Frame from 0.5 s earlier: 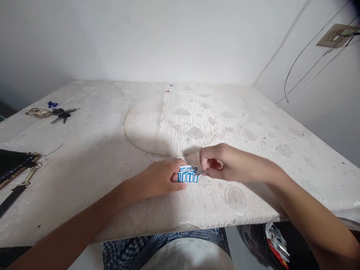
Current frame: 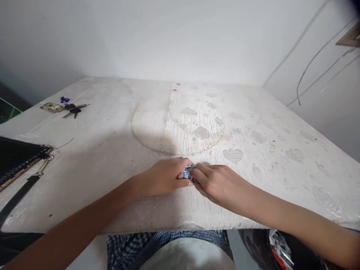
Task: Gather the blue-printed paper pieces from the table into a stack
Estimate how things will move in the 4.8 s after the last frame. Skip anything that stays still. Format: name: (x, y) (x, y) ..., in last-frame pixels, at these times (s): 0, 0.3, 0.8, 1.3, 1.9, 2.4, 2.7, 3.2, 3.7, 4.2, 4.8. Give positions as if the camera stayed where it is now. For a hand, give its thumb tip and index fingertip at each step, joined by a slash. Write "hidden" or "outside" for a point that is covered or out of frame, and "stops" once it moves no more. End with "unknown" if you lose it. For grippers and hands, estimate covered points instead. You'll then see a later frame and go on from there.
bunch of blue-printed paper pieces: (188, 173) (194, 175) (194, 168) (193, 165) (188, 151) (190, 148) (190, 146) (179, 145) (185, 150) stops
left hand: (191, 180)/(189, 176) (188, 178)/(188, 177) (191, 173)/(190, 168) (194, 169)/(187, 169) (194, 152)/(191, 157) (194, 151)/(188, 157) (190, 147)/(184, 153) (184, 141)/(187, 142) (190, 148)/(187, 147) (189, 153)/(187, 150) (188, 152)/(185, 144)
right hand: (197, 181)/(197, 182) (203, 176)/(195, 167) (203, 170)/(196, 169) (197, 168)/(195, 171) (189, 158)/(188, 158) (192, 152)/(196, 151) (196, 149)/(202, 147) (201, 142)/(200, 137) (189, 153)/(188, 145) (189, 157)/(188, 147) (189, 159)/(187, 146)

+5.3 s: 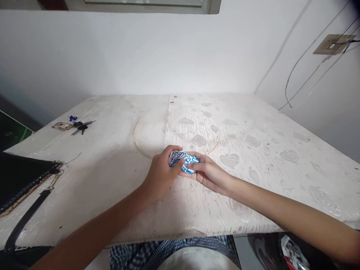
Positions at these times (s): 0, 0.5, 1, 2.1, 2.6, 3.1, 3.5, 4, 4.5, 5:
bunch of blue-printed paper pieces: (184, 161) (190, 165) (173, 156) (174, 46) (171, 132) (171, 132) (171, 132) (174, 132) (171, 133) (175, 133)
left hand: (184, 159)/(183, 151) (177, 148)/(177, 145) (176, 150)/(180, 148) (159, 60)/(158, 52) (157, 31)/(153, 21) unknown
right hand: (187, 167)/(185, 155) (190, 168)/(185, 156) (193, 161)/(190, 151) (175, 51)/(165, 42) (179, 40)/(172, 31) (184, 36)/(172, 4) (181, 113)/(181, 98) (181, 137)/(176, 130) (178, 141)/(171, 133) (181, 137)/(181, 128)

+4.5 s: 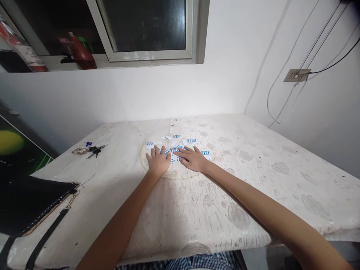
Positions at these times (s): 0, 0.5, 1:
left hand: (170, 153)/(164, 146) (177, 157)/(175, 147) (175, 153)/(171, 137)
right hand: (180, 159)/(174, 152) (183, 155)/(182, 147) (181, 155)/(176, 148)

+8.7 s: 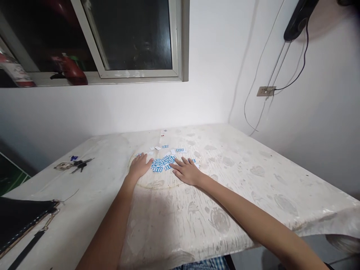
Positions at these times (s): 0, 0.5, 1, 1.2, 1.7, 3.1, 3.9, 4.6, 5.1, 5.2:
bunch of blue-printed paper pieces: (163, 163) (166, 163) (161, 171) (165, 170) (170, 171) (182, 162) (182, 163) (180, 166) (178, 170) (178, 170)
left hand: (152, 159)/(148, 155) (160, 155)/(164, 156) (152, 150)/(163, 157) (160, 151)/(168, 158) (167, 155)/(171, 157) (178, 162)/(177, 158) (167, 163)/(169, 161) (177, 167)/(177, 169) (178, 176)/(180, 172) (178, 174)/(180, 171)
right hand: (173, 171)/(170, 165) (174, 171)/(170, 165) (173, 174)/(167, 167) (172, 175)/(169, 166) (169, 177)/(167, 160) (185, 156)/(186, 156) (182, 157)/(186, 160) (178, 162)/(179, 162) (174, 170)/(175, 164) (174, 170)/(174, 164)

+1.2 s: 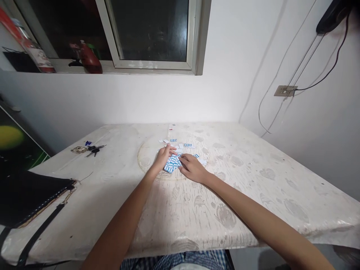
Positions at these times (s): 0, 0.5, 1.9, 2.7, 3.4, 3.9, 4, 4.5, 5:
bunch of blue-printed paper pieces: (173, 162) (178, 163) (190, 155) (191, 157) (188, 159) (186, 162) (186, 162) (188, 203) (185, 204)
left hand: (170, 143)/(177, 150) (176, 147)/(180, 149) (186, 155)/(186, 152) (175, 155)/(177, 153) (186, 160)/(185, 162) (186, 168)/(188, 165) (187, 167)/(189, 164) (183, 203)/(190, 207) (179, 211)/(182, 209)
right hand: (180, 167)/(177, 158) (177, 168)/(176, 152) (194, 150)/(195, 150) (192, 150)/(194, 154) (187, 156)/(188, 155) (183, 162)/(183, 157) (183, 162)/(183, 157) (189, 207)/(180, 193) (190, 210)/(181, 194)

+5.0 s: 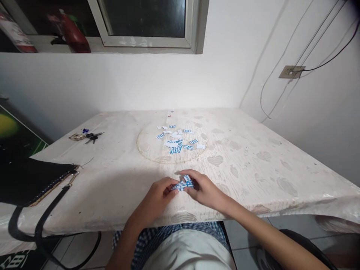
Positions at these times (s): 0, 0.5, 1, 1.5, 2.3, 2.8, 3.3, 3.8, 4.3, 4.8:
bunch of blue-printed paper pieces: (183, 184) (184, 187) (184, 189) (185, 190) (184, 190) (183, 190) (181, 190) (181, 190) (181, 190) (177, 192)
small paper piece with white back: hidden hidden hidden (186, 197) (186, 197) (186, 197) (186, 199) (186, 206) (186, 199) (185, 192)
left hand: (177, 190)/(180, 188) (178, 190)/(183, 186) (181, 193)/(179, 189) (179, 186)/(183, 190) (180, 191)/(186, 190) (180, 189)/(186, 188) (179, 191)/(185, 188) (178, 191)/(186, 186) (176, 190)/(187, 185) (173, 192)/(185, 191)
right hand: (188, 189)/(178, 175) (194, 187)/(182, 176) (193, 187)/(177, 182) (192, 185)/(182, 182) (197, 185)/(184, 178) (191, 209)/(187, 197) (197, 212)/(188, 206) (195, 210)/(183, 198) (195, 204)/(189, 203) (192, 195)/(180, 190)

